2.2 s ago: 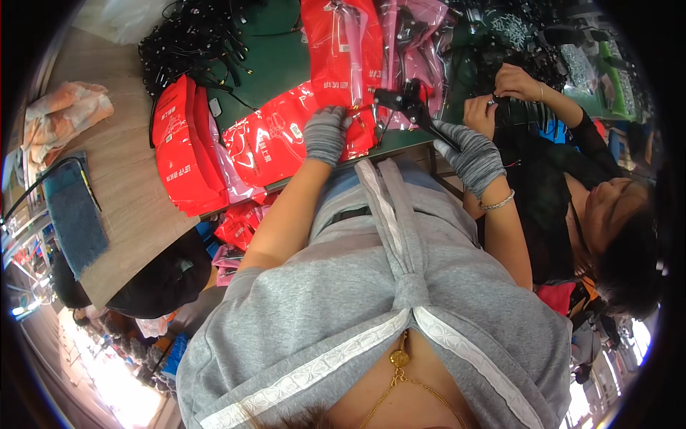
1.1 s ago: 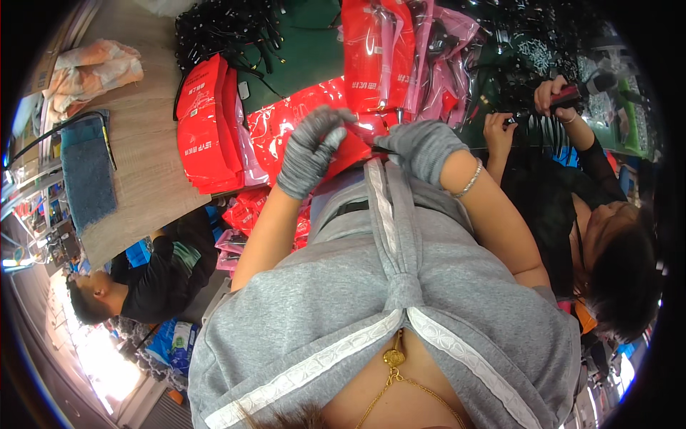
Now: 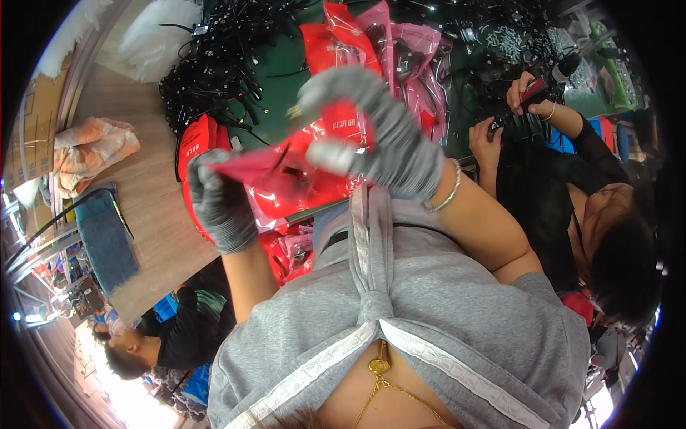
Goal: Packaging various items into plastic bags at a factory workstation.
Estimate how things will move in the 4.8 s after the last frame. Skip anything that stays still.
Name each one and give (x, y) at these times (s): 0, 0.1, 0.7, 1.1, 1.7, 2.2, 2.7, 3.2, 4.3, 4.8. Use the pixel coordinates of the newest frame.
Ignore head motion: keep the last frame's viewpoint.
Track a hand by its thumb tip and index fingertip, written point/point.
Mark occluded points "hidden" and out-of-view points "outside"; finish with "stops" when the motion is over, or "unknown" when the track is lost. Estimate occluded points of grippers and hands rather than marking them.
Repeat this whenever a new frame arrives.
black brake lever with cable: (287, 174) (278, 164) hidden hidden hidden hidden hidden hidden hidden hidden
red and clear plastic bag: (268, 175) (264, 179) (387, 21) (386, 37) (384, 36) (382, 33) (378, 35) (379, 30) (383, 42) (383, 42)
black brake lever with cable: hidden hidden hidden hidden hidden hidden hidden hidden (236, 145) (262, 110)
red bag with pink back: (247, 210) (247, 210) (247, 210) (247, 210) (232, 189) (218, 209) (230, 192) (189, 172) (204, 182) (204, 182)
left hand: (214, 171)/(219, 159) (193, 183)/(201, 168) (258, 158)/(248, 151) (280, 189)/(263, 197) (282, 189)/(277, 184) (255, 207)/(250, 200) (256, 200)/(233, 199) (193, 156)/(180, 156) (218, 183)/(209, 170) (289, 139)/(283, 122)
right hand: (319, 152)/(311, 109) (352, 95)/(345, 84) (383, 74)/(395, 38) (395, 95)/(396, 56) (391, 92)/(395, 53) (390, 90)/(394, 53) (388, 87)/(391, 49) (390, 92)/(395, 63) (306, 132)/(291, 48) (322, 149)/(319, 139)

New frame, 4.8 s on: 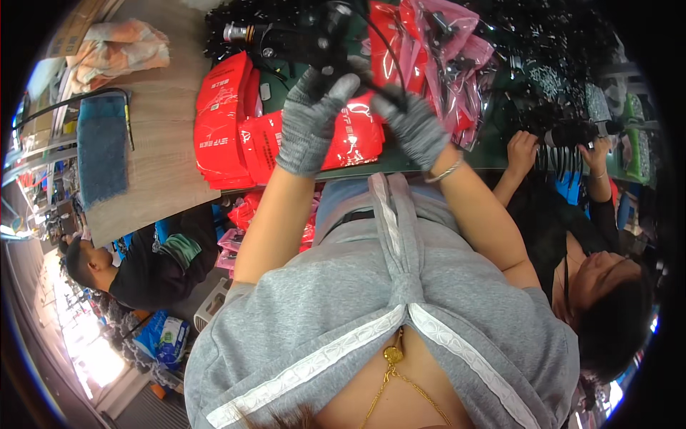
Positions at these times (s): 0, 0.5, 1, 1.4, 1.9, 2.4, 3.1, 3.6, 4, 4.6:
black brake lever with cable: (327, 51) (421, 101) (404, 130) (397, 132) (389, 133) (388, 136) (389, 142) (403, 121) (383, 117) (361, 108)
red and clear plastic bag: (332, 137) (315, 133) (312, 130) (313, 128) (311, 132) (313, 129) (315, 124) (332, 101) (344, 118) (325, 82)
left hand: (349, 84)/(347, 68) (372, 137)/(361, 118) (367, 125)/(358, 117) (356, 133)/(353, 127) (347, 140)/(341, 132) (354, 134)/(356, 125) (360, 124)/(363, 121) (379, 108)/(381, 100) (352, 78)/(358, 69) (274, 39)/(305, 34)
right hand: (370, 109)/(367, 100) (451, 152)/(453, 144) (445, 165)/(445, 151) (438, 162)/(437, 148) (442, 160)/(438, 159) (435, 161)/(433, 166) (434, 165)/(431, 146) (421, 139)/(417, 124) (401, 137)/(396, 112) (432, 92)/(416, 73)

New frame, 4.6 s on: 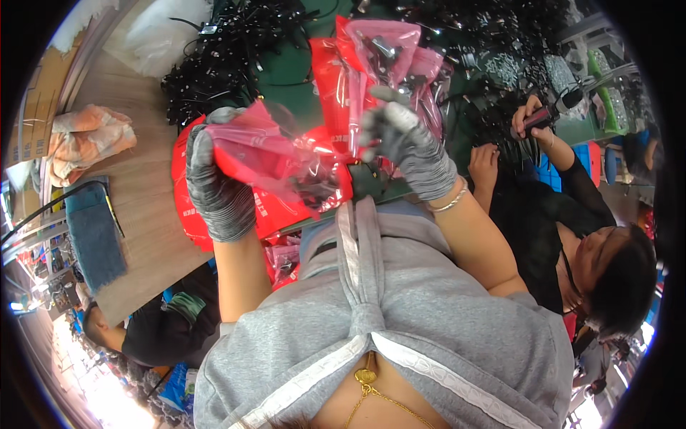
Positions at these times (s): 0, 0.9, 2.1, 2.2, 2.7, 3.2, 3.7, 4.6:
red and clear plastic bag: (273, 157) (375, 28) hidden hidden hidden hidden hidden hidden
black brake lever with cable: hidden (247, 100) (310, 84) (352, 55) (374, 153) (368, 168) (361, 168) (374, 172)
left hand: (213, 135)/(242, 119) (236, 93)/(246, 89) (328, 174)/(310, 153) (343, 187)/(333, 169) (334, 164)/(323, 157) (326, 176)/(321, 170) (323, 182)/(320, 175) (333, 184)/(333, 173)
right hand: (380, 133)/(363, 114) (378, 61)/(381, 30) (296, 133)/(297, 128) (346, 105)/(358, 91) (403, 175)/(407, 160) (397, 170)/(391, 178) (393, 172)/(380, 185) (404, 180)/(399, 196)

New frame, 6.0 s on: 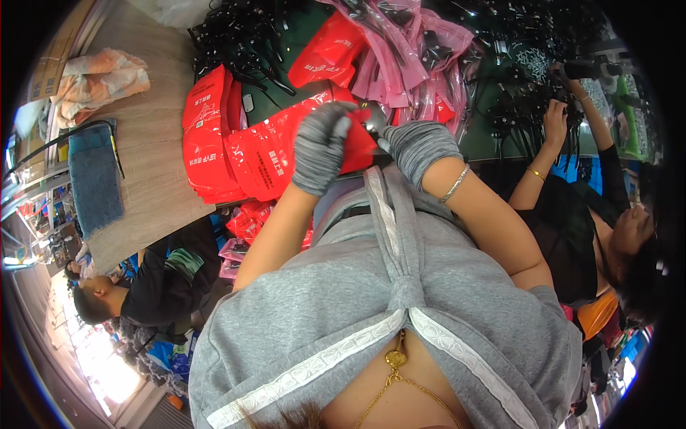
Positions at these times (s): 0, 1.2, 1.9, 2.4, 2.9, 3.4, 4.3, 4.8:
red and clear plastic bag: (311, 131) (332, 115) (396, 40) (418, 21) (424, 39) stops
black brake lever with cable: hidden hidden hidden (256, 69) (384, 24) (340, 61) (394, 127) (380, 135)
red and clear plastic bag: hidden (324, 144) (324, 144) (324, 144) (324, 144) (324, 144) (301, 137) (303, 138)
left hand: (352, 124)/(352, 112) (417, 143)/(414, 116) (277, 81)/(258, 81) (265, 101)/(266, 102) (343, 99)/(351, 93) (378, 102)/(370, 88) (349, 131)/(343, 127) (345, 132)/(340, 125)
right hand: (384, 144)/(395, 142) (380, 115)/(363, 79) (416, 70)/(416, 33) (420, 75)/(420, 43) (355, 47)/(331, 42) (378, 123)/(362, 108) (433, 158)/(430, 142) (425, 162)/(416, 144)

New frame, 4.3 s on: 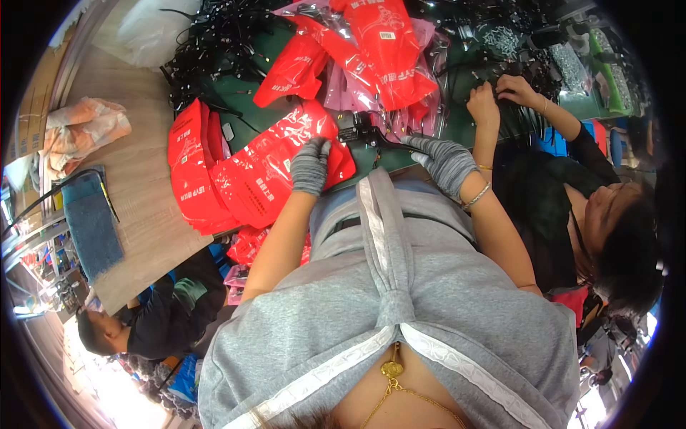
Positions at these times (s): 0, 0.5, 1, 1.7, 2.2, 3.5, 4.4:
black brake lever with cable: (371, 133) (357, 143) (338, 143) (340, 141) (342, 141) (322, 142) (325, 133)
red and clear plastic bag: (284, 157) (285, 158) (277, 151) (279, 147) (281, 152) (260, 149) (266, 150)
left hand: (328, 144)/(322, 140) (323, 146)/(318, 140) (299, 145)/(296, 138) (305, 148)/(300, 141) (315, 144)/(305, 142) (299, 140)/(295, 140) (306, 115)/(297, 118)
right hand: (414, 156)/(409, 141) (407, 162)/(395, 146) (393, 157)/(377, 140) (396, 159)/(382, 141) (391, 162)/(381, 141) (322, 153)/(316, 134) (342, 151)/(341, 130)

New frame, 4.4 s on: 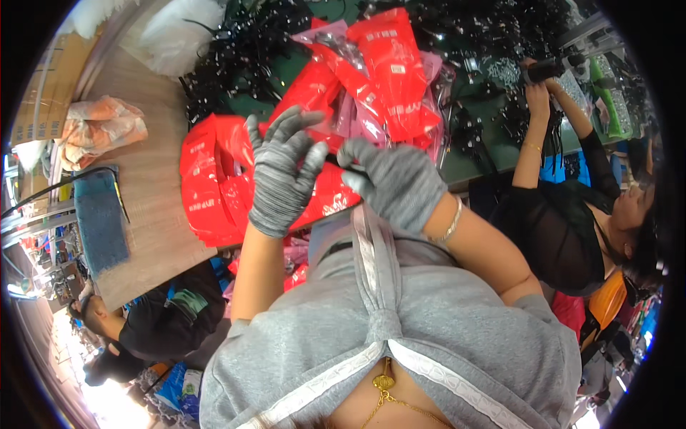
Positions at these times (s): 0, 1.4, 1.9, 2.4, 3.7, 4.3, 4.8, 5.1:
red and clear plastic bag: (281, 172) (311, 80) (350, 50) (365, 56) (373, 88) stops
black brake lever with cable: hidden hidden hidden hidden (286, 142) (419, 159) stops
left hand: (321, 143)/(312, 145) (328, 153)/(322, 150) (265, 115)/(260, 109) (248, 106)/(258, 107) (305, 163)/(307, 147) (364, 173)/(338, 151) (351, 165)/(346, 157) (326, 174)/(319, 165)
right hand: (351, 178)/(351, 159) (339, 87)/(324, 88) (372, 105)/(373, 76) (371, 119)/(382, 86) (317, 167)/(309, 161) (448, 188)/(454, 178) (444, 187)/(449, 178) (444, 191)/(448, 181)

